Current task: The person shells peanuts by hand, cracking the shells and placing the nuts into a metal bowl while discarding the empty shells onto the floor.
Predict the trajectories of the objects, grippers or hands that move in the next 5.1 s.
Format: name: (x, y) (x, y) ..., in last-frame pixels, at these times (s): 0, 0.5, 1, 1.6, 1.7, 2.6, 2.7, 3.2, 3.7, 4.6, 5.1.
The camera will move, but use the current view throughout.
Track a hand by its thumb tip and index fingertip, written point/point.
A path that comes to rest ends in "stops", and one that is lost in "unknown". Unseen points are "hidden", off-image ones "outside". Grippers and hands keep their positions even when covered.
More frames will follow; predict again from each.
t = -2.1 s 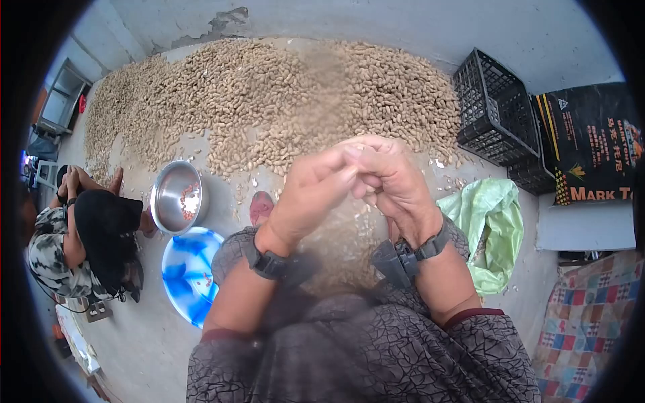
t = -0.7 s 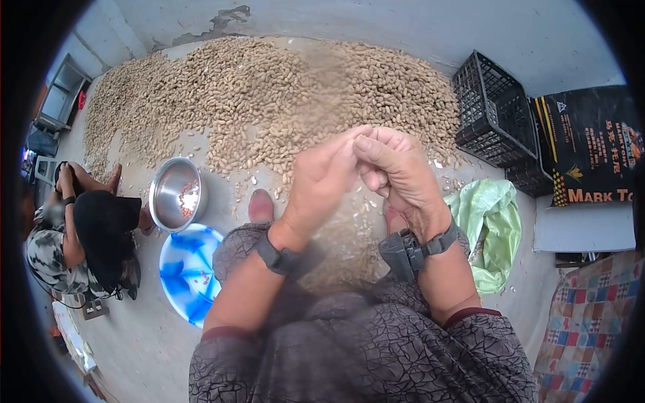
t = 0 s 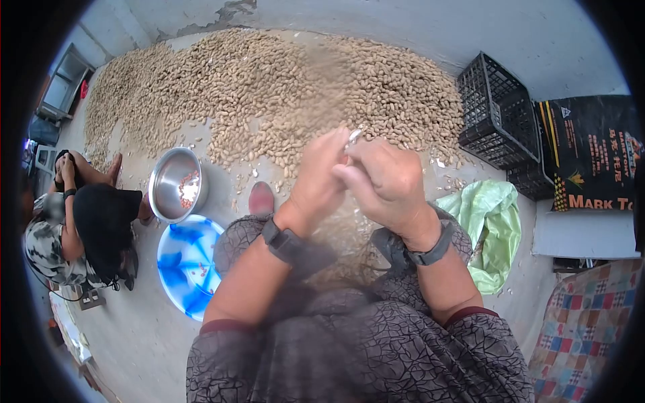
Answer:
peanut in shell: (354, 137) (368, 159) hidden hidden hidden hidden hidden hidden hidden hidden hidden
peanut in shell: hidden hidden (398, 175) (365, 145) (356, 140) (362, 145) (359, 148) (354, 144) (365, 145) (358, 149) (371, 149)
left hand: (351, 135)/(354, 150) (354, 149)/(369, 160) (355, 175)/(374, 159) (359, 143)/(367, 150) (346, 136)/(358, 142) (359, 148)/(369, 135) (358, 151)/(367, 138) (350, 141)/(366, 134) (365, 142)/(390, 142) (352, 138)/(376, 145) (384, 154)/(393, 158)
right hand: (348, 165)/(353, 158) (382, 154)/(376, 149) (399, 121)/(380, 147) (391, 122)/(371, 138) (377, 134)/(369, 144) (375, 145)/(371, 145) (376, 145)/(372, 145) (367, 146)/(364, 135) (357, 148)/(350, 144) (351, 157)/(346, 139) (361, 154)/(350, 154)

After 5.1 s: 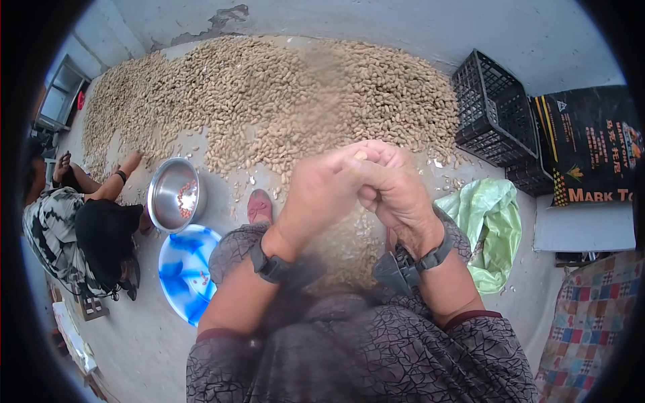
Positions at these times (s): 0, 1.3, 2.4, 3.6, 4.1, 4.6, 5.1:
peanut in shell: (361, 155) (351, 151) (340, 141) hidden hidden hidden hidden
left hand: (373, 161)/(384, 163) (336, 137)/(363, 144) (324, 141)/(345, 133) (330, 130)/(351, 150) (335, 137)/(353, 168) (333, 140)/(348, 168) (328, 137)/(341, 176)
right hand: (351, 161)/(340, 161) (341, 157)/(328, 147) (356, 129)/(351, 143) (346, 144)/(350, 168) (341, 157)/(358, 166) (335, 162)/(354, 170) (347, 147)/(350, 164)

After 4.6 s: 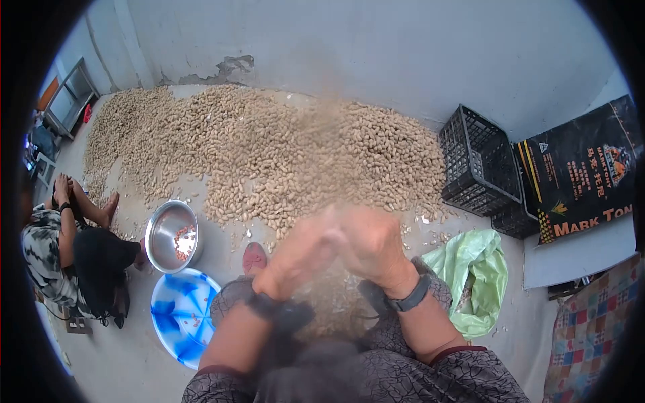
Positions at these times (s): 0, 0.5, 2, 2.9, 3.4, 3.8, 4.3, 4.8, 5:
peanut in shell: hidden hidden hidden hidden hidden (285, 226) (287, 181) (310, 213) (324, 225)
left hand: (331, 209)/(343, 233) (328, 208)/(337, 240) (263, 190)/(266, 197) (281, 240)/(287, 231) (275, 238)/(277, 235) (284, 223)/(287, 233) (285, 170)/(291, 187) (298, 189)/(316, 206) (309, 202)/(326, 223)
right hand: (332, 229)/(348, 235) (343, 217)/(345, 231) (358, 236)/(363, 237) (329, 230)/(328, 233) (349, 213)/(347, 214) (349, 214)/(346, 218) (291, 180)/(290, 179) (327, 197)/(322, 190) (349, 207)/(339, 204)

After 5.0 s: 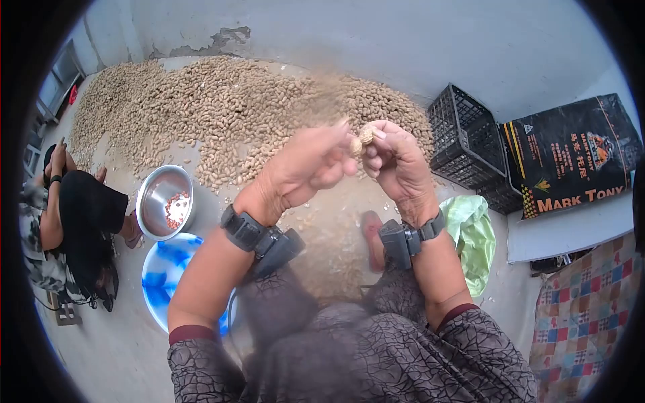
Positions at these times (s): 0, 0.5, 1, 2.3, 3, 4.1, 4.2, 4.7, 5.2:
peanut in shell: (356, 146) (368, 172) (380, 202) hidden (352, 127) (340, 130) (345, 129) (342, 121) (339, 134)
left hand: (345, 123)/(358, 144) (364, 165)/(378, 178) (389, 179)/(405, 190) (366, 116)/(383, 134) (341, 129)/(356, 124) (338, 142)/(338, 128) (345, 137)/(347, 136) (338, 125)/(340, 117) (331, 127)/(331, 117)
right hand: (379, 131)/(368, 130) (377, 161)/(369, 160) (393, 178)/(382, 179) (361, 118)/(360, 124) (348, 129)/(342, 132) (336, 131)/(333, 139) (341, 130)/(338, 139) (335, 126)/(337, 138) (328, 141)/(342, 152)

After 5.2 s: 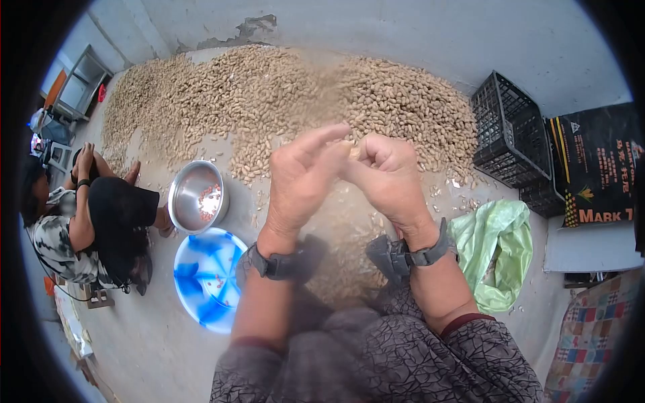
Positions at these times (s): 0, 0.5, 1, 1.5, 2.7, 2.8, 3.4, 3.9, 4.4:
peanut in shell: (354, 152) (343, 151) (342, 152) (348, 153) (370, 159) (371, 160) (348, 149) (328, 141) (356, 139)
left hand: (343, 146)/(344, 132) (338, 158)/(344, 145) (338, 158)/(338, 155) (353, 159)/(351, 154) (358, 155)/(355, 170) (354, 151)/(355, 166) (343, 150)/(356, 165) (317, 135)/(333, 142) (327, 128)/(352, 133)
right hand: (340, 162)/(359, 173) (335, 166)/(343, 164) (349, 154)/(350, 162) (358, 151)/(350, 150) (376, 160)/(368, 168) (379, 155)/(371, 158) (359, 151)/(361, 154) (368, 152)/(366, 155) (351, 154)/(349, 145)

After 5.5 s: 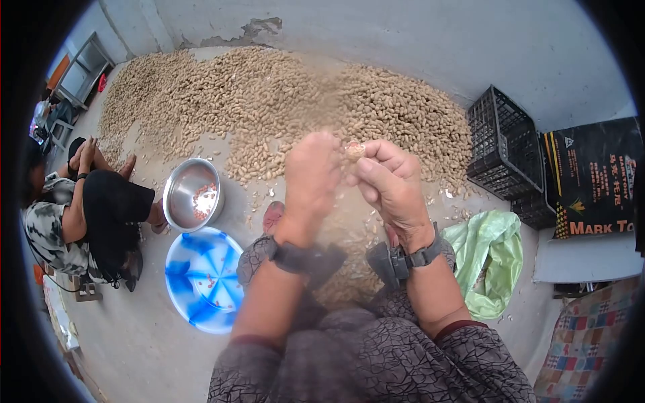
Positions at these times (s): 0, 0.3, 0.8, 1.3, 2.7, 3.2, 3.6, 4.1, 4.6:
peanut in shell: (354, 150) (362, 153) (364, 156) (374, 152) (361, 149) (368, 151) (371, 150) (384, 145) hidden
left hand: (327, 134)/(336, 147) (327, 132)/(343, 153) (353, 140)/(360, 153) (365, 148)/(371, 147) (326, 132)/(356, 138) (350, 137)/(372, 147) (352, 145)/(367, 144) (375, 142)/(382, 159) (371, 146)/(371, 169)
right hand: (361, 164)/(356, 159) (367, 164)/(370, 157) (370, 164)/(375, 156) (386, 147)/(377, 152) (373, 148)/(373, 144) (380, 146)/(381, 141) (382, 145)/(385, 144) (387, 142)/(386, 147) (375, 157)/(382, 177)

